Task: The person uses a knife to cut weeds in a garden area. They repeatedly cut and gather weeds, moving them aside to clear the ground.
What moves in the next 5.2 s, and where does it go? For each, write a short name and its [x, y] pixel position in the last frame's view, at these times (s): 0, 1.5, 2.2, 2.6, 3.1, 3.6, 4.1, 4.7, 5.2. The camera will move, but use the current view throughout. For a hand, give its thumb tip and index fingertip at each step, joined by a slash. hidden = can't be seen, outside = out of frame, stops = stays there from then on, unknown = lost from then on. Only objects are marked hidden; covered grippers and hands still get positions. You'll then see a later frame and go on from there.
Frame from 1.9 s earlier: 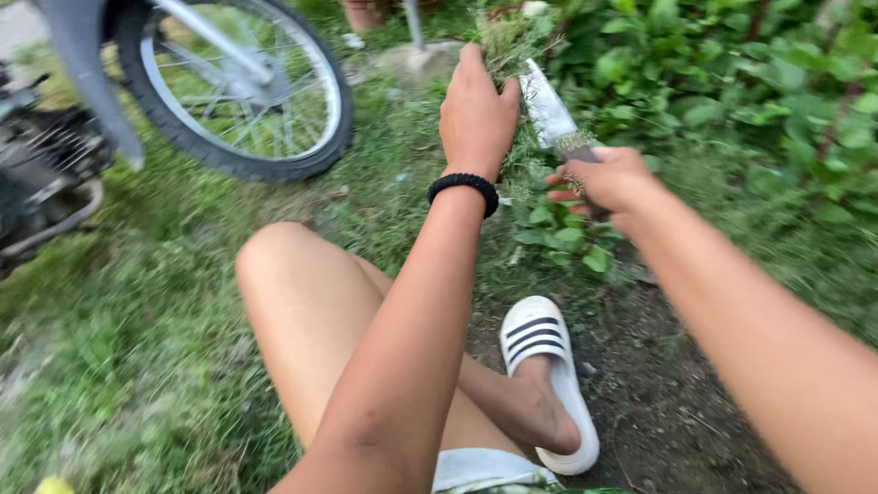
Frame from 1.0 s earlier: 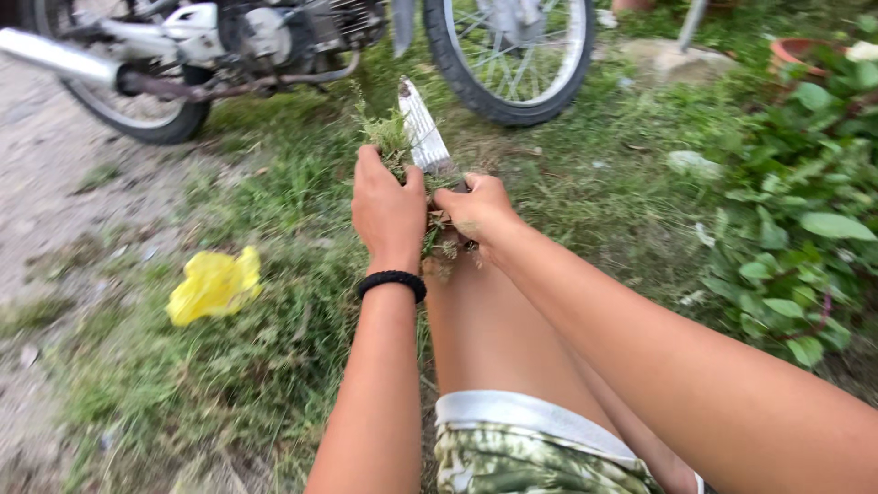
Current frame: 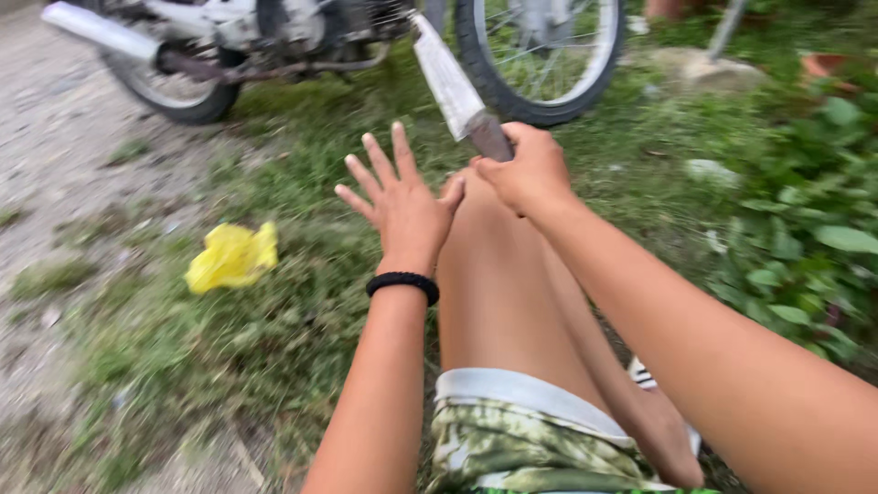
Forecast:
knife with dark wooden handle: [471, 119] outside outside outside outside outside outside outside outside
left hand: [462, 183]/[393, 126] outside outside outside outside outside outside outside outside
right hand: [479, 166]/[490, 150] outside outside outside outside outside outside outside outside

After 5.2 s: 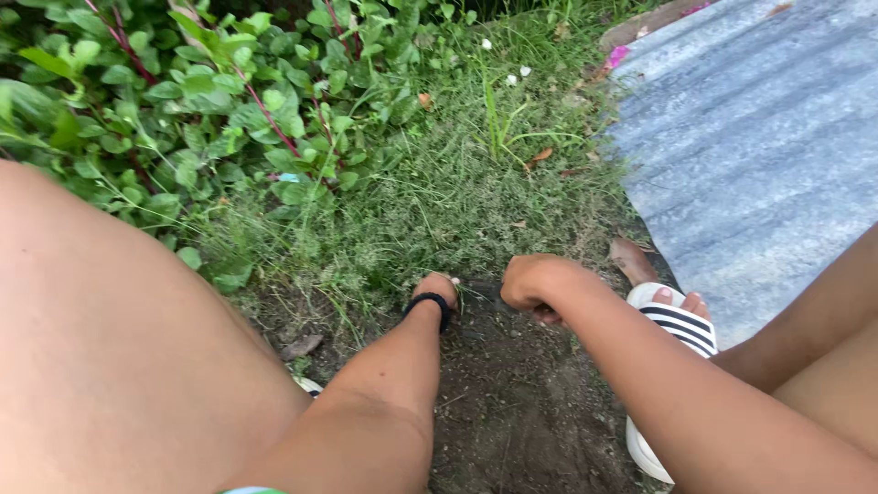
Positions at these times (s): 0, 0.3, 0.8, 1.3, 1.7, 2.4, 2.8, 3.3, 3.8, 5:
knife with dark wooden handle: [494, 294] [475, 308] [476, 330] [495, 313] [506, 295] [562, 253] [525, 291] [544, 296] [514, 326] [520, 285]
small tuft of grassy weeds: [440, 268] [436, 294] [453, 301] [433, 260] [397, 299] [426, 263] [430, 262] [421, 268] stops
left hand: [452, 291]/[448, 289] [450, 311]/[443, 311] [467, 323]/[458, 319] [443, 276]/[443, 269] [424, 319]/[393, 311] [442, 289]/[443, 271] [441, 285]/[439, 285] [442, 284]/[429, 285] [440, 277]/[429, 283] [434, 276]/[424, 283]
right hand: [530, 295]/[534, 314] [507, 312]/[512, 327] [505, 334]/[482, 306] [516, 328]/[492, 295] [515, 305]/[485, 269] [579, 258]/[543, 237] [550, 293]/[546, 249] [567, 301]/[543, 280] [528, 339]/[517, 333] [532, 287]/[501, 271]

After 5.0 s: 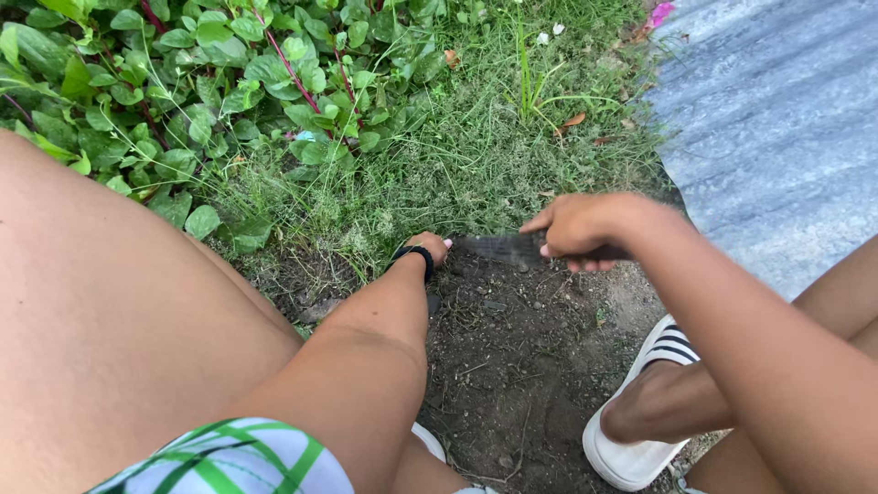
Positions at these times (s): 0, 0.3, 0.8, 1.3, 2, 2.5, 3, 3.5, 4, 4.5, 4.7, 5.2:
knife with dark wooden handle: [538, 250] [518, 267] [481, 295] [487, 279] [526, 258] [548, 251] [533, 274] [563, 292] [552, 300] [516, 254] [531, 234] [524, 234]
small tuft of grassy weeds: [432, 229] [432, 229] [429, 227] [429, 222] [449, 210] [465, 223] [438, 262] [447, 262] [446, 254] [424, 241] [416, 242] [406, 227]
left hand: [450, 240]/[439, 247] [449, 240]/[445, 243] [447, 238]/[441, 241] [444, 228]/[443, 240] [456, 189]/[461, 193] [474, 222]/[463, 217] [448, 285]/[443, 278] [459, 280]/[456, 278] [473, 271]/[455, 273] [438, 260]/[433, 244] [431, 263]/[421, 231] [421, 248]/[416, 249]
right hand: [550, 252]/[519, 235] [534, 276]/[507, 249] [484, 309]/[483, 273] [495, 278]/[487, 275] [530, 261]/[512, 242] [554, 256]/[530, 236] [541, 279]/[512, 261] [582, 298]/[548, 276] [567, 308]/[536, 280] [529, 256]/[500, 233] [539, 239]/[513, 213] [547, 238]/[523, 204]

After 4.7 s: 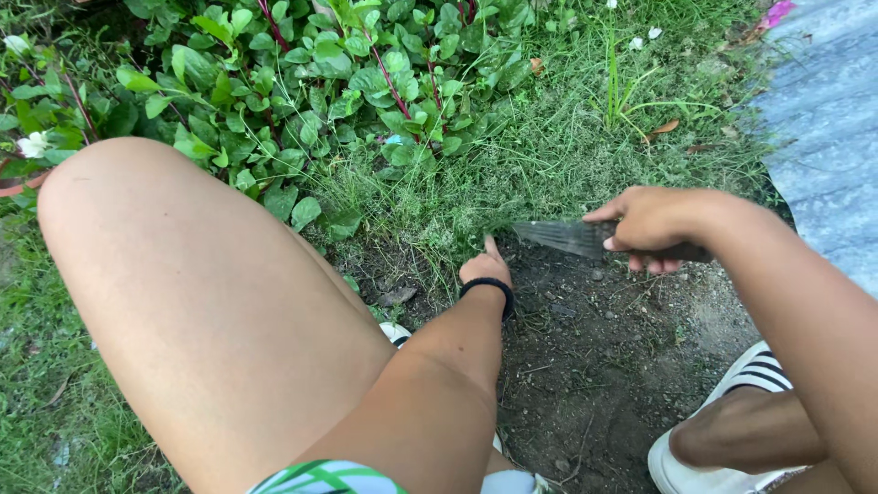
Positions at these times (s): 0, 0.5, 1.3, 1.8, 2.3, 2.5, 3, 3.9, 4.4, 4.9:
knife with dark wooden handle: [601, 239] [594, 239] [578, 255] [554, 284] [538, 289] [530, 290] [541, 270] [551, 279] [527, 291] [549, 266]
small tuft of grassy weeds: [479, 243] [469, 229] [473, 249] [472, 248] [468, 248] [463, 250] [468, 243] [465, 261] [467, 235] [466, 218]
left hand: [492, 264]/[484, 233] [482, 250]/[477, 250] [486, 256]/[477, 263] [485, 254]/[477, 263] [480, 254]/[474, 259] [474, 254]/[469, 259] [480, 248]/[470, 252] [474, 268]/[471, 268] [470, 245]/[471, 252] [466, 208]/[445, 213]
right hand: [610, 244]/[583, 218] [619, 243]/[594, 208] [603, 262]/[583, 243] [563, 299]/[560, 279] [546, 302]/[546, 286] [537, 303]/[538, 286] [556, 276]/[546, 259] [566, 290]/[555, 275] [541, 292]/[542, 295] [555, 270]/[548, 258]

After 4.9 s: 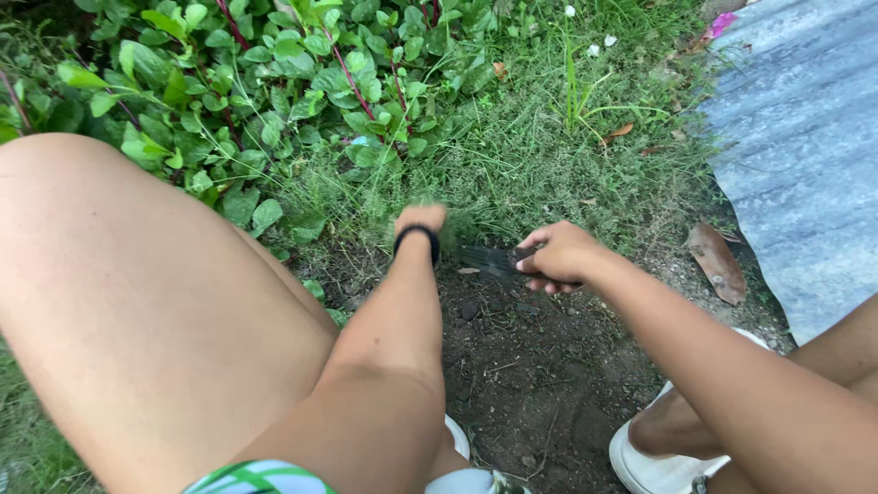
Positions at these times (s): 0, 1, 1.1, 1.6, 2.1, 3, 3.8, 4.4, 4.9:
knife with dark wooden handle: [517, 262] [531, 257] [526, 256] [525, 258] [528, 280] [509, 263] [509, 263] [521, 267] [552, 251]
small tuft of grassy weeds: [439, 217] [442, 244] [442, 242] [433, 245] [437, 241] [428, 249] [452, 236] [448, 244] [421, 224]
left hand: [439, 207]/[419, 213] [451, 265]/[447, 266] [450, 268]/[446, 269] [441, 261]/[437, 262] [445, 257]/[442, 258] [434, 262]/[428, 261] [461, 254]/[457, 251] [460, 257]/[450, 260] [426, 243]/[419, 240]
right hand: [523, 265]/[517, 255] [547, 257]/[533, 246] [537, 261]/[526, 250] [544, 262]/[528, 248] [548, 295]/[534, 268] [522, 263]/[513, 252] [522, 267]/[506, 260] [538, 275]/[518, 252] [582, 250]/[561, 236]

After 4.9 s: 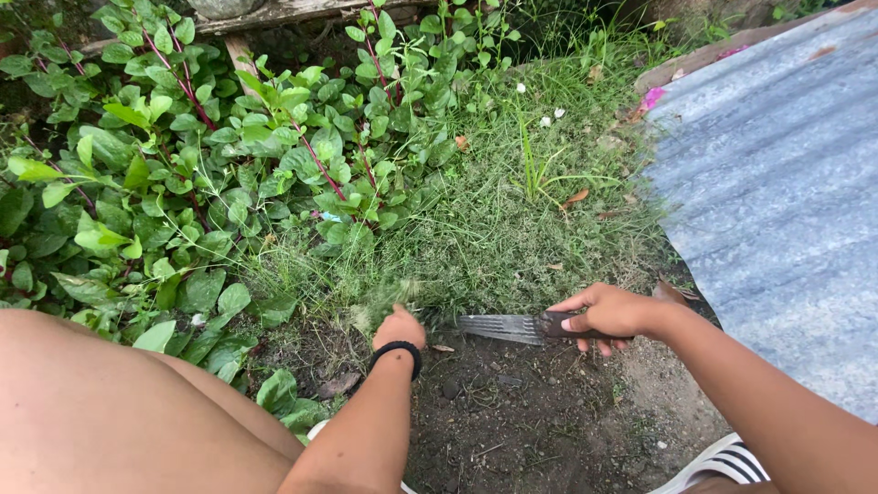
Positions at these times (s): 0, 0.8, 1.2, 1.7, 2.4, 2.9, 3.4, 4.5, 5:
knife with dark wooden handle: [540, 328] [558, 278] [542, 313] [504, 333] [511, 327] [516, 320] [518, 302] [478, 374] [468, 371]
small tuft of grassy weeds: [399, 299] [425, 274] [396, 329] [396, 327] [398, 317] [397, 327] [391, 308] [401, 323] [397, 322]
left hand: [406, 319]/[398, 315] [429, 293]/[424, 289] [414, 343]/[402, 332] [408, 354]/[394, 335] [413, 338]/[407, 342] [409, 344]/[398, 339] [401, 340]/[398, 335] [414, 341]/[410, 333] [414, 339]/[401, 333]
right hand: [571, 327]/[546, 310] [582, 276]/[557, 263] [573, 305]/[542, 295] [531, 329]/[507, 319] [536, 321]/[514, 314] [541, 314]/[516, 304] [541, 292]/[517, 288] [491, 389]/[479, 360] [482, 381]/[471, 355]

